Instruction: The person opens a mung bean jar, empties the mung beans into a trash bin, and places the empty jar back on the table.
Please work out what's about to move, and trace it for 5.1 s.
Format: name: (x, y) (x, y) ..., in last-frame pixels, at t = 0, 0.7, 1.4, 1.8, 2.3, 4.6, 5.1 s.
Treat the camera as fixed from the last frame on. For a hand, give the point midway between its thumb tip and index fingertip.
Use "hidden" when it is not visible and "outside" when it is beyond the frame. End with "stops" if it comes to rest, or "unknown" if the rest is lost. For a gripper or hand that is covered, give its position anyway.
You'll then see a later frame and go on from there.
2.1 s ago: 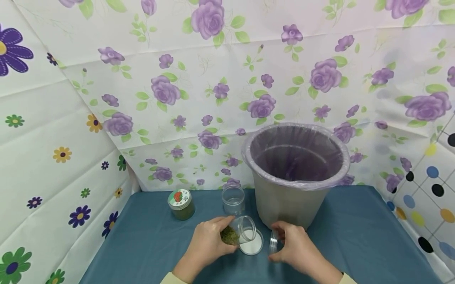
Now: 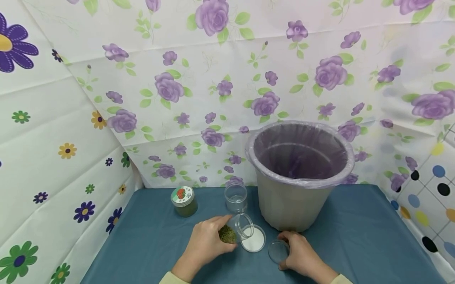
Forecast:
tall clear plastic jar: (235, 230) (232, 227) (225, 212) (220, 203) (219, 200) (226, 131) (238, 123)
left hand: (234, 227) (232, 225) (225, 211) (221, 202) (221, 199) (220, 133) (232, 123)
right hand: (273, 250) (276, 243) (321, 203) (360, 158) (345, 135) unknown

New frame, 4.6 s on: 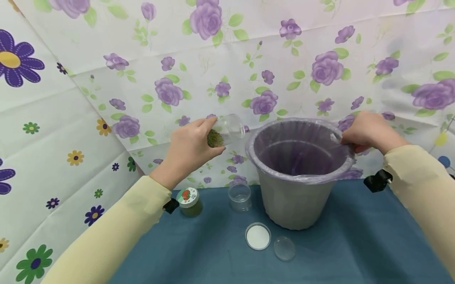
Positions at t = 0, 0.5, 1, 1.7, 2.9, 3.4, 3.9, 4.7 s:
tall clear plastic jar: (225, 131) (237, 123) (248, 121) (255, 124) stops
left hand: (219, 134) (231, 123) (238, 120) (246, 123) stops

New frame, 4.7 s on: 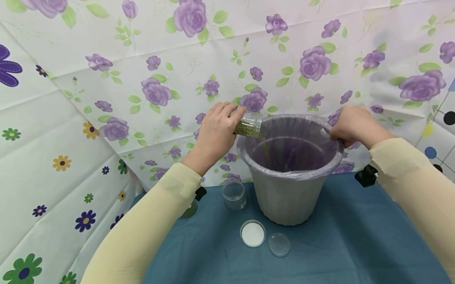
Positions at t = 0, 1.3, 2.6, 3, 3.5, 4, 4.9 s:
left hand: (237, 120) (236, 119) (237, 115) (238, 114) (239, 114) (241, 113) (242, 112)

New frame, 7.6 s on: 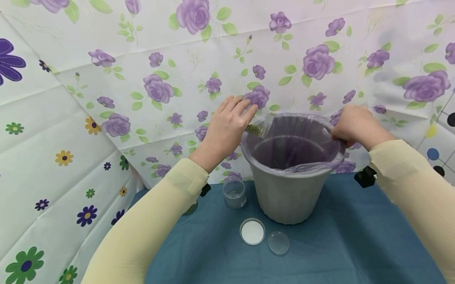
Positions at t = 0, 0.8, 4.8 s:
tall clear plastic jar: (257, 121) (258, 121) (246, 117)
left hand: (247, 112) (250, 110) (242, 120)

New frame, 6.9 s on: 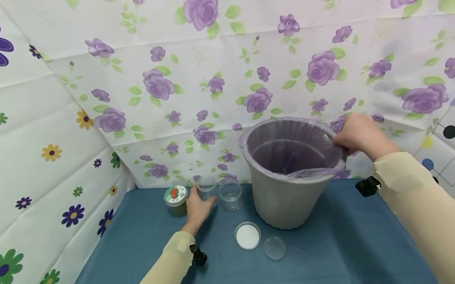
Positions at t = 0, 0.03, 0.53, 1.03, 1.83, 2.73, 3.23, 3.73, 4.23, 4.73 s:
left hand: (207, 189) (207, 189) (206, 191) (201, 189) (199, 209) (202, 219) (190, 212) (171, 197) (174, 193) (175, 197)
right hand: (335, 145) (334, 145) (334, 145) (332, 147) (349, 145) (287, 226) (276, 232) (274, 237) stops

